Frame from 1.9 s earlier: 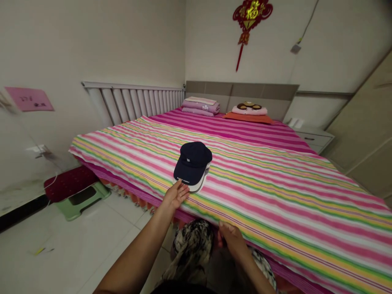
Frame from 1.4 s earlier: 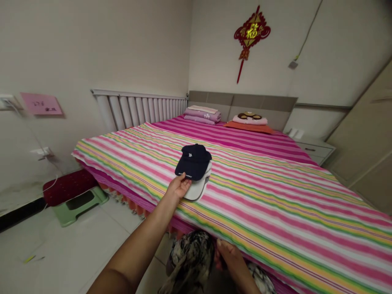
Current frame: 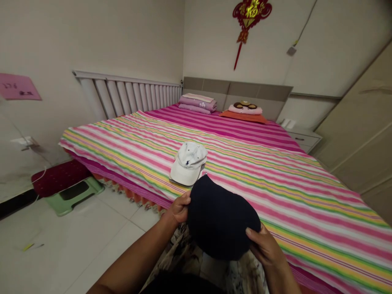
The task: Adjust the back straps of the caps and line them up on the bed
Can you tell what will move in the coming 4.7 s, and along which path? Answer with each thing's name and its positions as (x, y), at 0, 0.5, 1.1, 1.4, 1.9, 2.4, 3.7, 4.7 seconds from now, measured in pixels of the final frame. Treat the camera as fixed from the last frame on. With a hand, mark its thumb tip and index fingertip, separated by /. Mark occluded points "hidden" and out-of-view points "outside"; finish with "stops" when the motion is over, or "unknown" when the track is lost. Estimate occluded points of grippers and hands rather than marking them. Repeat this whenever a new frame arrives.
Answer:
navy baseball cap: (222, 219) (223, 244) (225, 252) (225, 253) (222, 249) (223, 247) (220, 254) (224, 257)
left hand: (193, 202)/(197, 194) (195, 193)/(204, 195) (212, 205)/(214, 203) (213, 203)/(214, 201) (215, 202)/(215, 201) (216, 200)/(215, 200) (221, 206)/(220, 207) (223, 215)/(225, 206)
right hand: (245, 228)/(238, 212) (262, 230)/(249, 226) (275, 243)/(266, 243) (277, 242)/(272, 241) (283, 224)/(275, 217) (266, 202)/(258, 206) (230, 209)/(228, 215) (237, 209)/(236, 218)

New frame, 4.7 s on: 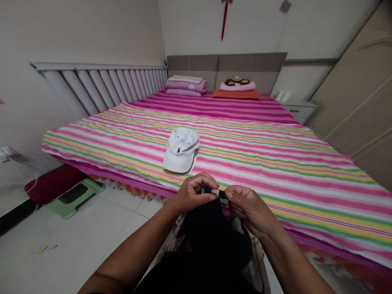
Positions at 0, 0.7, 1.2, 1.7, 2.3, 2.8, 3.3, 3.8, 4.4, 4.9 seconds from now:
right hand: (226, 190)/(228, 199) (229, 187)/(233, 199) (225, 188)/(230, 202) (224, 190)/(229, 203) (220, 190)/(222, 199) (221, 189)/(221, 196) (220, 188)/(223, 196) (218, 189)/(221, 195) (221, 188)/(224, 196) (221, 190)/(219, 193)

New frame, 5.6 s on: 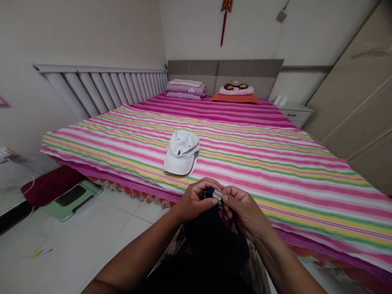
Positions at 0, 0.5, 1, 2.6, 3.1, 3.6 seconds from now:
navy baseball cap: (216, 240) (215, 239) (220, 236) (232, 242) stops
left hand: (219, 201)/(221, 192) (218, 199)/(220, 190) (227, 201)/(227, 192) (225, 203)/(218, 204) (227, 205)/(222, 206) (228, 207)/(217, 199)
right hand: (221, 193)/(224, 198) (225, 196)/(225, 202) (229, 193)/(232, 202) (243, 209)/(243, 220) (251, 208)/(252, 217) (253, 206)/(255, 217)

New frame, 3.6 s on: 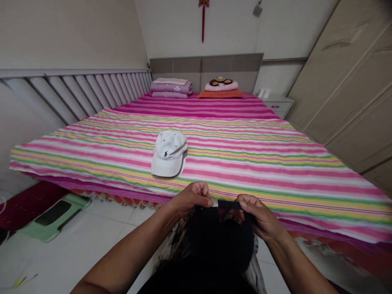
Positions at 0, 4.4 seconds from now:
navy baseball cap: (222, 241) (241, 191)
left hand: (215, 205)/(204, 198) (219, 190)/(223, 182)
right hand: (238, 201)/(241, 212) (274, 212)/(254, 203)

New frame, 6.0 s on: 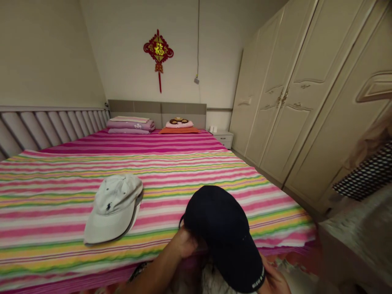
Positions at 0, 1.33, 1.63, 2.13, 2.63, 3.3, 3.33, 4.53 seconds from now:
navy baseball cap: (222, 232) (229, 191) stops
white baseball cap: (114, 207) (114, 207) (114, 207) (111, 208) (112, 187) (170, 228) (171, 231) outside
left hand: (199, 220)/(205, 220) (155, 250)/(161, 247) (123, 245)/(123, 243) (97, 243)/(96, 246) (105, 212)/(100, 202) (141, 243)/(156, 239) (141, 242)/(156, 238) (137, 249)/(143, 243)

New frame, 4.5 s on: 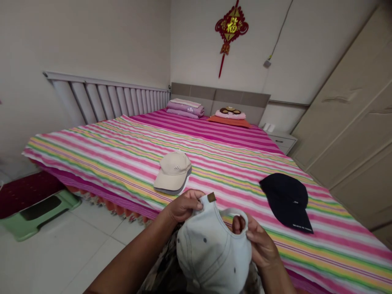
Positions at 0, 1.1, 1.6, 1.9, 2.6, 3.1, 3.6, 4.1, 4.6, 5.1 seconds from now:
white baseball cap: (214, 247) (213, 260) (210, 261) (208, 261) (209, 264) (211, 264) (209, 247) (208, 247) (204, 249) (204, 249)
left hand: (202, 207)/(206, 205) (210, 212)/(212, 213) (210, 212)/(212, 213) (210, 212)/(212, 213) (213, 213)/(216, 214) (216, 212)/(216, 215) (220, 209)/(218, 213) (220, 206)/(218, 202) (218, 216)/(217, 203) (220, 214)/(219, 205)
right hand: (249, 231)/(242, 226) (238, 219)/(239, 222) (231, 214)/(233, 218) (228, 214)/(226, 217) (228, 215)/(226, 219) (225, 216)/(227, 224) (228, 211)/(230, 220) (226, 207)/(226, 214) stops

